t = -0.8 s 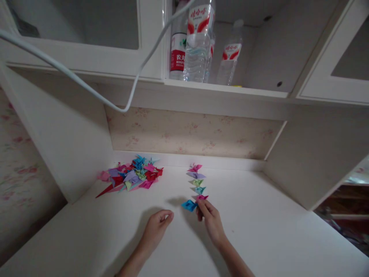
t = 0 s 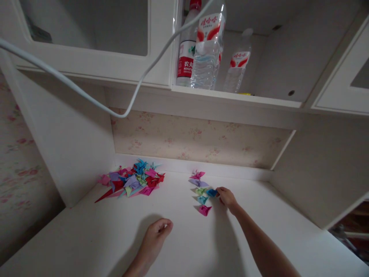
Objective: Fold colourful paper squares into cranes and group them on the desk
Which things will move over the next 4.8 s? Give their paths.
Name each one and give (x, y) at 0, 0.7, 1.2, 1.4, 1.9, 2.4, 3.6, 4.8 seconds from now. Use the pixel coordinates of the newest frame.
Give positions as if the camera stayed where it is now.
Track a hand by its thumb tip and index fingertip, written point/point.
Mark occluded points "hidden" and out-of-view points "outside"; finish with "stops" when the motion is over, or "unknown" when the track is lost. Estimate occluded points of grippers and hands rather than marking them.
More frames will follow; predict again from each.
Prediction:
magenta paper crane: (148, 190) (148, 190) (148, 190) (148, 190) (148, 190) (149, 192) (179, 231) (180, 223)
left hand: (174, 222)/(174, 227) (173, 223)/(174, 228) (173, 227)/(174, 230) (167, 222)/(169, 224) (140, 196)/(145, 191) (145, 195)/(147, 193) (170, 228)/(178, 227) (173, 222)/(172, 217)
right hand: (218, 188)/(216, 194) (219, 190)/(218, 188) (184, 227)/(180, 227) (181, 231)/(178, 232) (180, 230)/(175, 233) (180, 229)/(176, 232) (187, 224)/(184, 231) (190, 221)/(186, 226)

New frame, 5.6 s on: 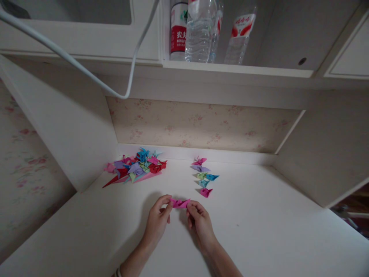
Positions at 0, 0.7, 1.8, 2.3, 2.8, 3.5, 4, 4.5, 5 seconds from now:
magenta paper crane: (180, 203) (181, 203) (217, 184) (215, 184) stops
left hand: (173, 200)/(172, 197) (173, 201)/(171, 197) (213, 180)/(214, 180) (216, 182)/(215, 184) unknown
right hand: (189, 202)/(187, 207) (189, 203)/(187, 206) (184, 211)/(182, 212) (183, 217)/(176, 212) (184, 218)/(177, 214) (182, 211)/(179, 213) (175, 207)/(174, 211) (163, 169)/(161, 163) (169, 168)/(166, 166)

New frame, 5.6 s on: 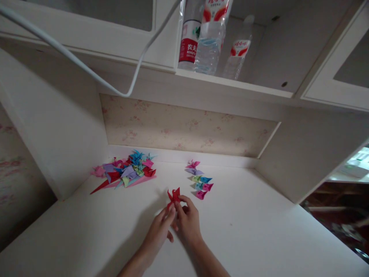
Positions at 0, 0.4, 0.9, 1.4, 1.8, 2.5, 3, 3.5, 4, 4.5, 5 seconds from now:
left hand: (176, 207)/(178, 203) (169, 201)/(170, 205) (163, 198)/(165, 201) (167, 200)/(167, 202) (166, 200)/(167, 203) (168, 202)/(168, 207) (165, 200)/(165, 206) (164, 200)/(162, 207) (163, 199)/(164, 204) (167, 201)/(164, 206) (174, 204)/(173, 211)
right hand: (178, 202)/(176, 196) (175, 205)/(173, 196) (174, 209)/(171, 200) (173, 211)/(169, 203) (177, 205)/(171, 203) (178, 202)/(173, 201) (181, 200)/(175, 198) (179, 202)/(175, 202) (176, 204)/(173, 202) (174, 208)/(171, 202) (176, 204)/(174, 201)

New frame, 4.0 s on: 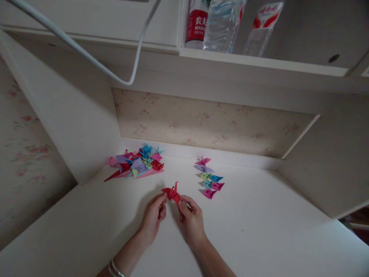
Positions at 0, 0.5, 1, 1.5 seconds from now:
red paper crane: (174, 194) (174, 191) (177, 195) (200, 181)
left hand: (167, 195)/(168, 199) (170, 197)/(168, 202) (177, 201)/(176, 207) (184, 212)/(185, 215)
right hand: (180, 201)/(178, 198) (177, 205)/(175, 199) (180, 201)/(178, 197) (203, 186)/(200, 186)

